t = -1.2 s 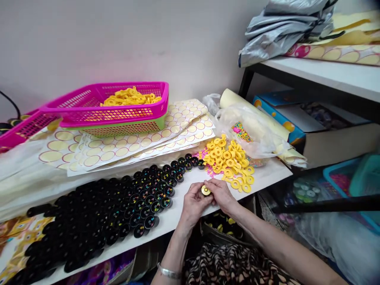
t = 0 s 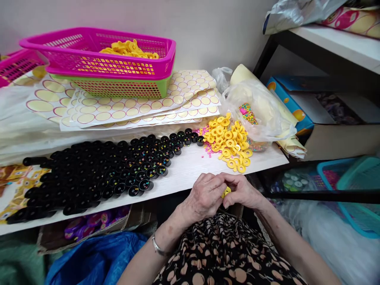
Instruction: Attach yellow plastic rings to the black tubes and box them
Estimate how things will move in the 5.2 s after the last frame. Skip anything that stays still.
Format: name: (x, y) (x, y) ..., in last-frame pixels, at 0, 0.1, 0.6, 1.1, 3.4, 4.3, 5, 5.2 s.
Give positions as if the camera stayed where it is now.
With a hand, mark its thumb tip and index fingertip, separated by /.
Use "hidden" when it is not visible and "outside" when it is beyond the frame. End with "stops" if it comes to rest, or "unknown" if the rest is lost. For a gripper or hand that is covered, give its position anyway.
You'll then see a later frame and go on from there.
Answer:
yellow plastic ring with tab: (226, 192) (227, 190) (225, 198) (223, 204) hidden hidden hidden hidden
black tube: hidden hidden hidden hidden (170, 155) (195, 168) stops
left hand: (226, 197)/(228, 190) (226, 198)/(228, 193) (229, 205)/(231, 198) (229, 214)/(230, 205) (182, 165)/(183, 164) (195, 171)/(195, 167) (198, 172)/(198, 169) (198, 172)/(198, 169)
right hand: (224, 208)/(213, 184) (221, 204)/(213, 188) (221, 210)/(216, 191) (220, 210)/(213, 197) (217, 196)/(217, 196) (210, 176)/(207, 178) (204, 166)/(200, 168) (198, 166)/(196, 169)

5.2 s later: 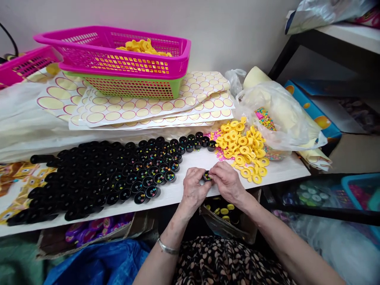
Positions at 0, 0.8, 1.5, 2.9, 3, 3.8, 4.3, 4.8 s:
black tube: (207, 176) (208, 176) (209, 177) (206, 181) (209, 180) (212, 182) (232, 202) (242, 215)
yellow plastic ring with tab: hidden hidden (228, 162) (208, 173) (209, 175) (213, 177) (235, 199) (244, 213)
left hand: (211, 180)/(211, 177) (210, 180)/(210, 176) (208, 179)/(204, 168) (210, 170)/(208, 172) (210, 170)/(208, 172) (219, 185)/(214, 176) (241, 212)/(241, 197) (251, 229)/(253, 215)
right hand: (212, 174)/(209, 177) (218, 155)/(218, 156) (233, 164)/(233, 167) (210, 175)/(210, 174) (213, 171)/(210, 173) (219, 173)/(220, 175) (242, 185)/(236, 193) (252, 219)/(235, 206)

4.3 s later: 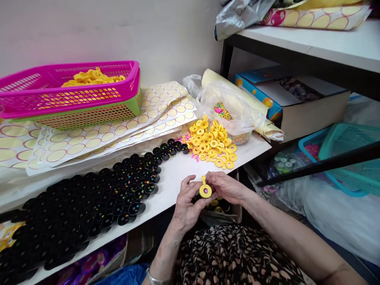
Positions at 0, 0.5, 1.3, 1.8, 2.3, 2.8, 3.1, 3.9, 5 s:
black tube: (202, 194) (211, 202) (223, 211) hidden hidden hidden hidden hidden hidden
yellow plastic ring with tab: (205, 191) (215, 200) (227, 211) (223, 201) hidden hidden hidden hidden hidden
black tube: (185, 148) (185, 148) (185, 148) (185, 148) (183, 148) (180, 174) (181, 175) (181, 177) (178, 180)
left hand: (212, 200)/(211, 187) (222, 211)/(223, 198) (232, 220)/(234, 210) (216, 207)/(216, 191) (187, 150)/(184, 153) (183, 176)/(178, 172) (185, 178)/(180, 172) (186, 181)/(181, 172) (184, 181)/(185, 175)
right hand: (208, 176)/(207, 185) (220, 202)/(209, 196) (234, 226)/(214, 207) (222, 210)/(213, 198) (224, 204)/(214, 197) (206, 179)/(207, 183) (200, 164)/(197, 164) (193, 174)/(194, 177) (182, 177)/(181, 182)

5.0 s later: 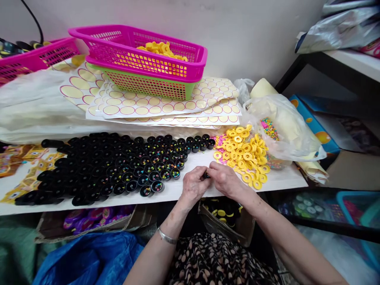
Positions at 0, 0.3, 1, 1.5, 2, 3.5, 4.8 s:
black tube: (205, 175) (207, 174) (207, 174) (209, 176) (209, 176) (212, 180) hidden
yellow plastic ring with tab: hidden hidden hidden (215, 194) (210, 172) (210, 176) (213, 173)
left hand: (210, 178)/(212, 173) (210, 179)/(210, 171) (201, 180)/(207, 168) (214, 190)/(214, 192) (202, 170)/(204, 177) (210, 168)/(210, 170) (216, 165)/(210, 173)
right hand: (211, 174)/(208, 178) (218, 161)/(217, 161) (221, 155)/(219, 155) (216, 197)/(213, 189) (209, 178)/(208, 172) (209, 165)/(208, 171) (209, 176)/(216, 172)

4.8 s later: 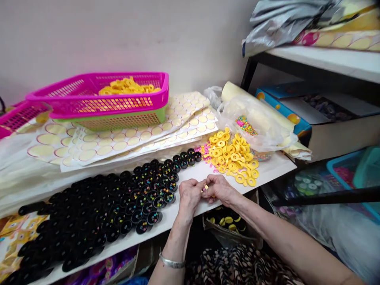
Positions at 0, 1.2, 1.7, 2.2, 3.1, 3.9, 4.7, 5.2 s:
black tube: hidden (203, 199) (202, 198) (202, 203) (243, 232) hidden hidden hidden
yellow plastic ring with tab: (205, 188) (205, 196) (203, 194) (203, 196) (242, 222) (246, 228) (232, 213) hidden
left hand: (206, 179)/(203, 188) (202, 188)/(205, 192) (200, 189)/(202, 188) (209, 203)/(209, 194) (243, 223)/(248, 215) (250, 230)/(252, 227) (201, 160)/(199, 155) (203, 160)/(204, 156)
right hand: (201, 193)/(208, 186) (202, 184)/(204, 192) (201, 184)/(204, 192) (212, 194)/(210, 194) (244, 229)/(234, 206) (242, 241)/(233, 218) (235, 221)/(227, 205) (243, 225)/(235, 215)

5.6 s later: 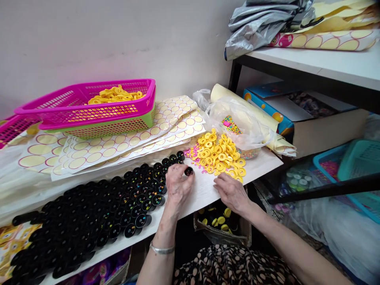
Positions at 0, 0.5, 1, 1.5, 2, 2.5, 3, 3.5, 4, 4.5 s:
black tube: (188, 171) (194, 187) (192, 190) (192, 191) (192, 191) (192, 191) (190, 194) (191, 192) (192, 189) (191, 193)
left hand: (191, 173)/(191, 169) (197, 191)/(193, 183) (196, 194)/(191, 186) (195, 195)/(191, 188) (195, 195)/(190, 188) (194, 194)/(193, 188) (192, 195)/(194, 191) (193, 194)/(192, 189) (194, 192)/(191, 184) (192, 193)/(191, 187)
right hand: (217, 186)/(215, 189) (204, 175)/(204, 176) (202, 181)/(202, 182) (200, 182)/(199, 183) (202, 180)/(202, 184) (193, 188)/(192, 191) (195, 191)/(190, 194) (187, 176)/(186, 180) (183, 169)/(182, 168) (216, 130)/(214, 131)

